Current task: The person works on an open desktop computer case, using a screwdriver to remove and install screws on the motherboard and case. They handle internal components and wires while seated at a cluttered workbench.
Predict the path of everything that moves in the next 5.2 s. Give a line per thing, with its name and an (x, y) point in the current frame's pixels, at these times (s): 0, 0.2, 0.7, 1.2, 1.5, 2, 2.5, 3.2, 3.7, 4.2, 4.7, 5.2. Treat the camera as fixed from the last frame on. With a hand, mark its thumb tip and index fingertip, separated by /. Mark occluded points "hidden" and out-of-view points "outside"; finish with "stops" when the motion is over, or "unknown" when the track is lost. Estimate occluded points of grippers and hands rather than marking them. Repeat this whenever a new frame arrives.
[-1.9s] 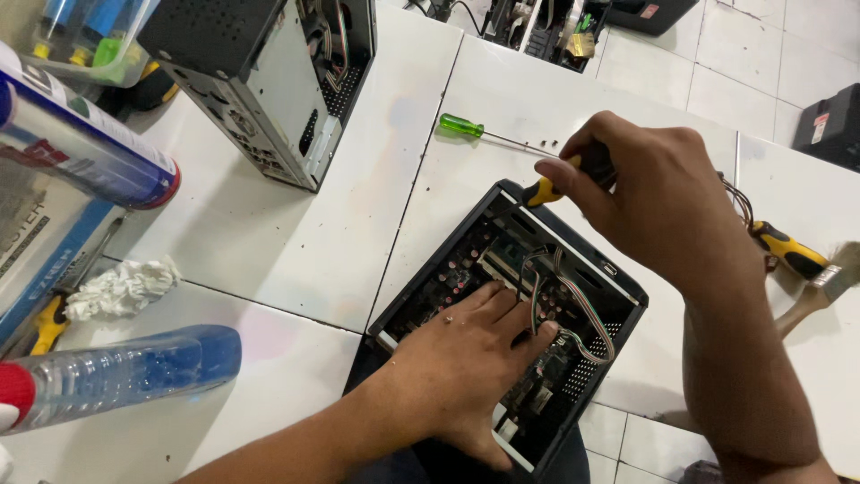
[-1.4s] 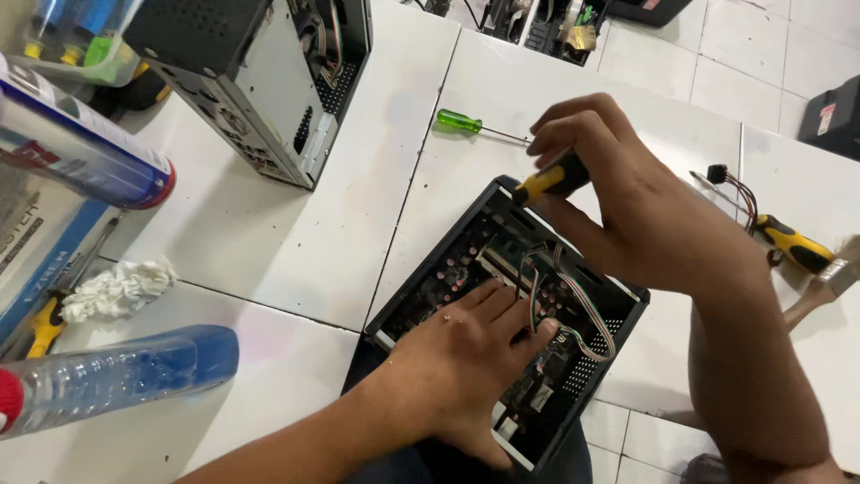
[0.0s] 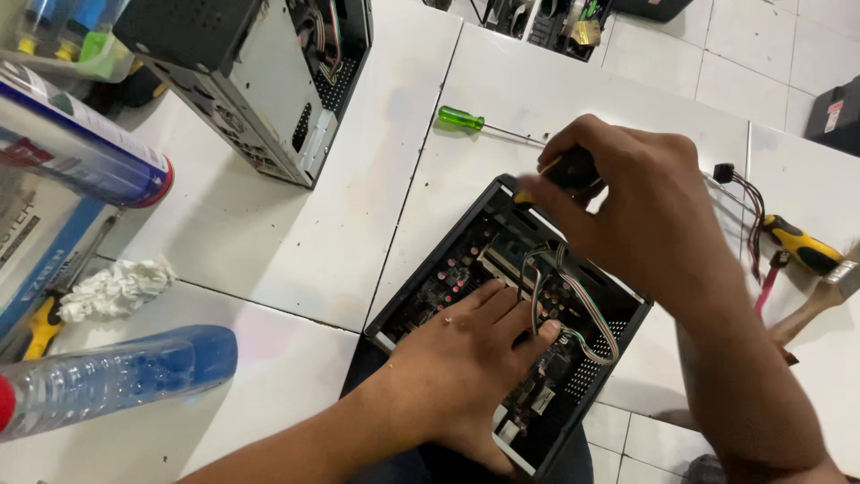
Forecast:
yellow and black screwdriver: (554, 181) (552, 176) (546, 164) (525, 171) (536, 181) (543, 162) (542, 167) (534, 181) (678, 119) (639, 132) (635, 88) hidden
left hand: (509, 482)/(553, 323) (505, 478)/(551, 327) (504, 482)/(553, 322) (502, 480)/(551, 323) (505, 475)/(549, 323) (505, 477)/(549, 324) (499, 475)/(552, 324) (506, 478)/(549, 322) (547, 481)/(551, 313) (552, 446)/(557, 332) (548, 413)/(571, 337) (416, 190)/(422, 188)
right hand: (515, 191)/(549, 165) (534, 178)/(554, 121) (531, 161)/(542, 105) (486, 176)/(496, 149) (539, 195)/(519, 143) (556, 168)/(529, 117) (537, 166)/(548, 143) (530, 203)/(523, 165) (730, 69)/(759, 30) (647, 92)/(648, 82) (629, 110)/(584, 108) (566, 129)/(556, 116)

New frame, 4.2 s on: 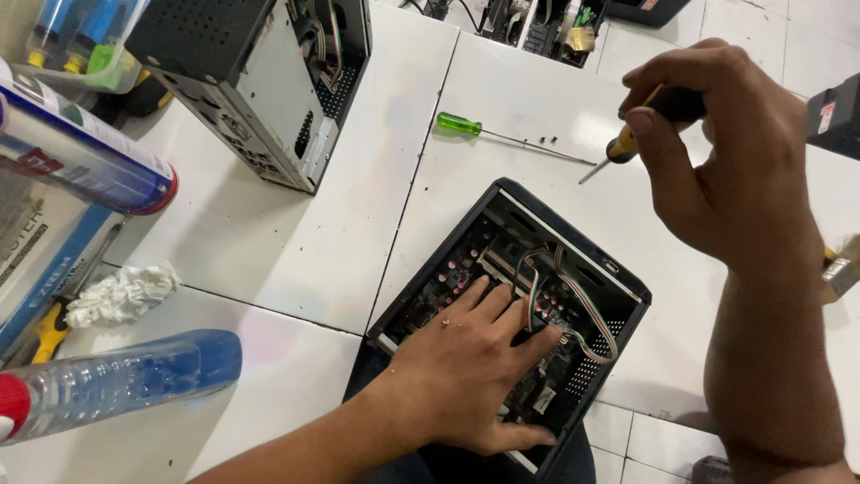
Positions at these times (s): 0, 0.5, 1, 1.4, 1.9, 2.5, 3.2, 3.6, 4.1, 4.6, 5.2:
yellow and black screwdriver: (632, 134) (629, 92) hidden hidden hidden hidden (603, 119) (618, 199) (589, 215) (655, 199) (726, 226)
small metal screw: (552, 140) (552, 140) (552, 140) hidden hidden hidden (540, 121) (557, 161) (549, 161) (464, 175) (471, 203)
left hand: (552, 445)/(555, 332) (548, 412)/(570, 337) (416, 193)/(421, 192) (395, 168)/(402, 175) (420, 177)/(417, 185) (420, 178)/(417, 186) (418, 173)/(417, 183) (573, 192)/(585, 155) (565, 177)/(576, 172) (467, 185)/(463, 168) (482, 228)/(468, 195)
right hand: (638, 96)/(639, 87) (623, 113)/(579, 112) (563, 133)/(553, 120) (551, 132)/(541, 123) (542, 140)/(526, 128) (530, 145)/(521, 133) (544, 123)/(545, 125) (580, 164)/(561, 164) (557, 161)/(538, 183) (644, 130)/(616, 132) outside/(753, 187)

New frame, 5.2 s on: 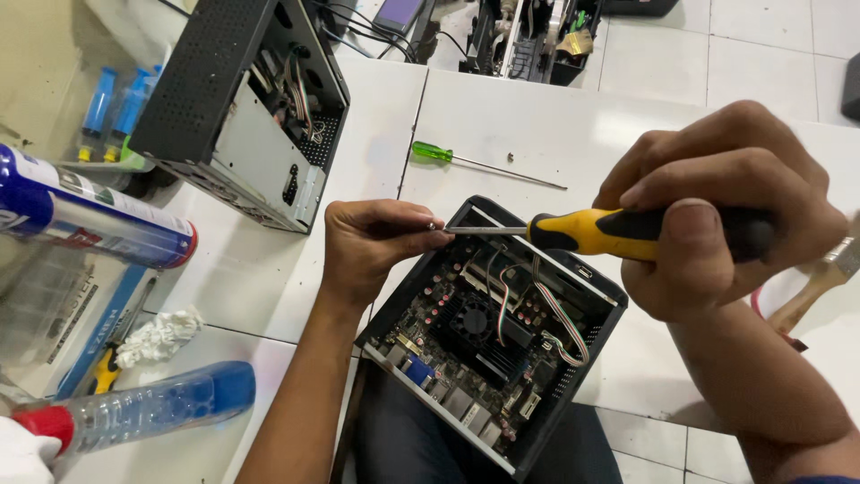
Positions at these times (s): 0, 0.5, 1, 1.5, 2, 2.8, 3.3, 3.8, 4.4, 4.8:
yellow and black screwdriver: (605, 231) (594, 229) (575, 196) (541, 191) (525, 198) (522, 199) (524, 196) (535, 198) (438, 285) (423, 305)
small metal screw: (435, 227) (440, 234) (432, 216) (438, 231) (442, 238) (447, 237) (445, 237) (437, 246) hidden hidden
left hand: (444, 249)/(427, 222) (448, 255)/(431, 234) (443, 235)/(422, 217) (452, 243)/(438, 199) (458, 252)/(449, 200) (457, 252)/(450, 204) (458, 251)/(447, 195) (438, 262)/(428, 192) (437, 246)/(437, 237) (437, 246)/(437, 239)
right hand: (691, 181)/(631, 192) (679, 178)/(627, 184) (630, 127)/(604, 157) (542, 137)/(551, 165) (519, 148)/(537, 174) (513, 151)/(534, 176) (520, 145)/(540, 170) (532, 144)/(551, 172) (424, 270)/(447, 273) (405, 298)/(426, 299)

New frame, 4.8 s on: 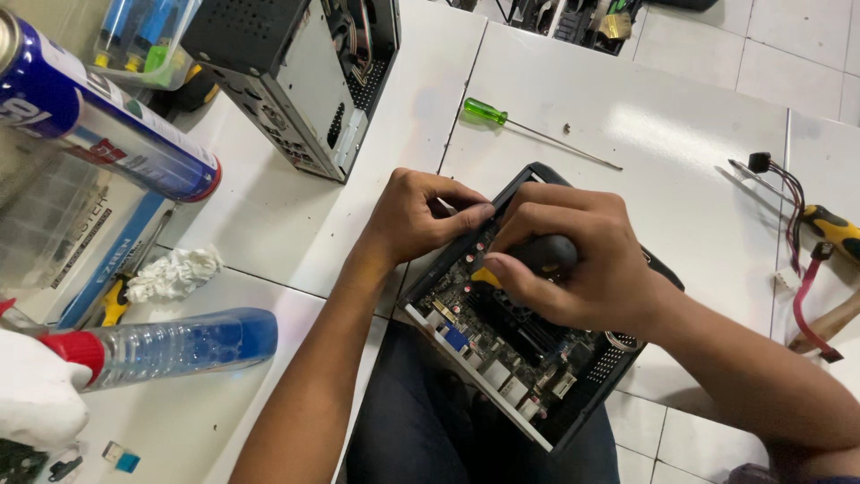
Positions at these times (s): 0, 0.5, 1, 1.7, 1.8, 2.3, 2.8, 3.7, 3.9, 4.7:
yellow and black screwdriver: (500, 269) (497, 273) (465, 280) (450, 267) (456, 245) (458, 262) (460, 248) (461, 251) (440, 284) (467, 271)
left hand: (489, 212)/(489, 205) (488, 212)/(488, 204) (487, 210)/(488, 205) (457, 218)/(445, 223) (450, 223)/(430, 221) (461, 216)/(469, 213) (460, 217)/(466, 215) (485, 215)/(473, 214) (464, 213)/(484, 206) (481, 210)/(488, 202)
right hand: (483, 259)/(500, 263) (470, 271)/(487, 265) (468, 290)/(466, 277) (437, 288)/(429, 248) (442, 266)/(445, 225) (467, 280)/(420, 243) (447, 262)/(447, 232) (452, 275)/(452, 229) (447, 296)/(414, 281) (471, 294)/(420, 236)

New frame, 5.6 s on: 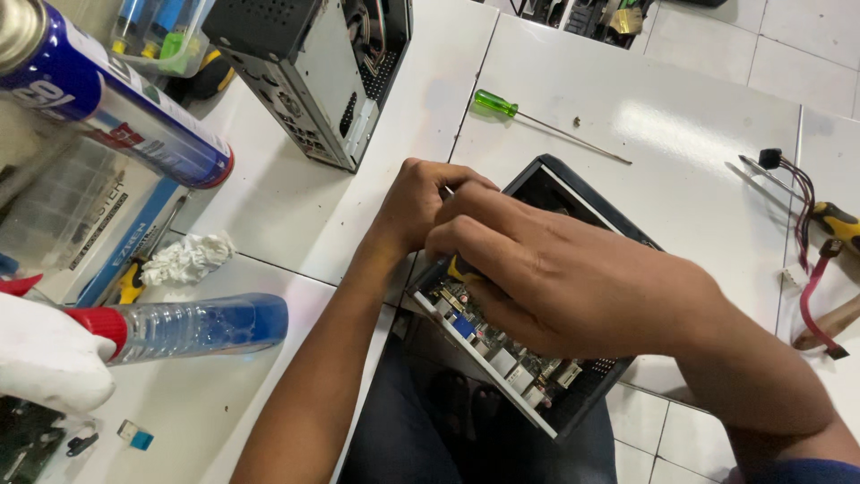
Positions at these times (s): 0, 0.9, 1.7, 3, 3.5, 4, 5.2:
yellow and black screwdriver: (460, 268) (473, 259) (484, 255) (464, 262) (458, 283) (469, 243) (459, 271)
left hand: (478, 204)/(495, 196) (475, 201)/(488, 200) (493, 203)/(498, 195) (483, 204)/(499, 196) (500, 201)/(499, 194) (473, 206)/(496, 195) (498, 202)/(501, 197)
right hand: (466, 283)/(432, 253) (469, 284)/(434, 238) (475, 242)/(505, 228) (442, 274)/(457, 237) (452, 305)/(450, 271) (429, 258)/(484, 245) (458, 310)/(436, 270)

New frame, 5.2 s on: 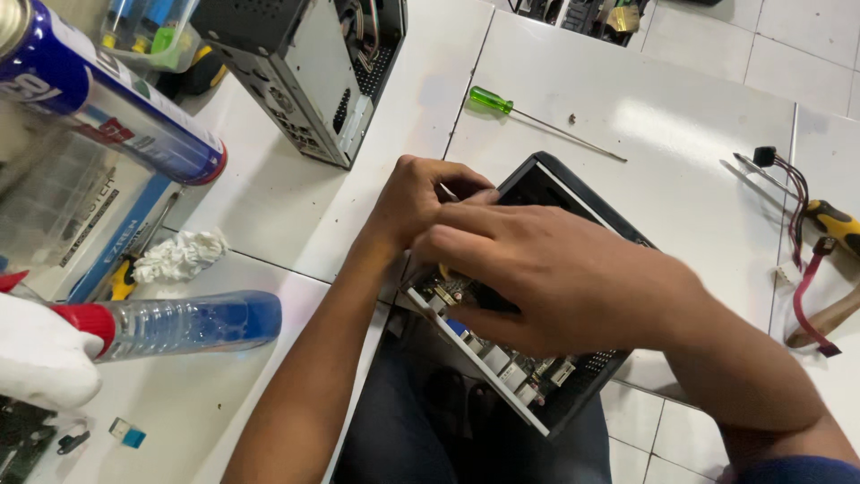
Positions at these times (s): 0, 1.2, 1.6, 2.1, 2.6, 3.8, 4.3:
yellow and black screwdriver: (450, 270) (657, 119) hidden hidden hidden hidden (609, 87)
small metal screw: (571, 118) (571, 118) (571, 118) (571, 118) (574, 126) (571, 124) (557, 103)
left hand: (491, 201)/(494, 196) (500, 192)/(498, 189) (488, 194)/(489, 189) (492, 195)/(489, 186) (494, 194)/(490, 186) (494, 195)/(489, 187) (478, 170)/(477, 168)
right hand: (450, 310)/(427, 270) (667, 80)/(691, 19) (587, 102)/(575, 92) (583, 120)/(570, 109) (580, 121)/(564, 111) (577, 125)/(565, 113) (559, 113)/(564, 100)

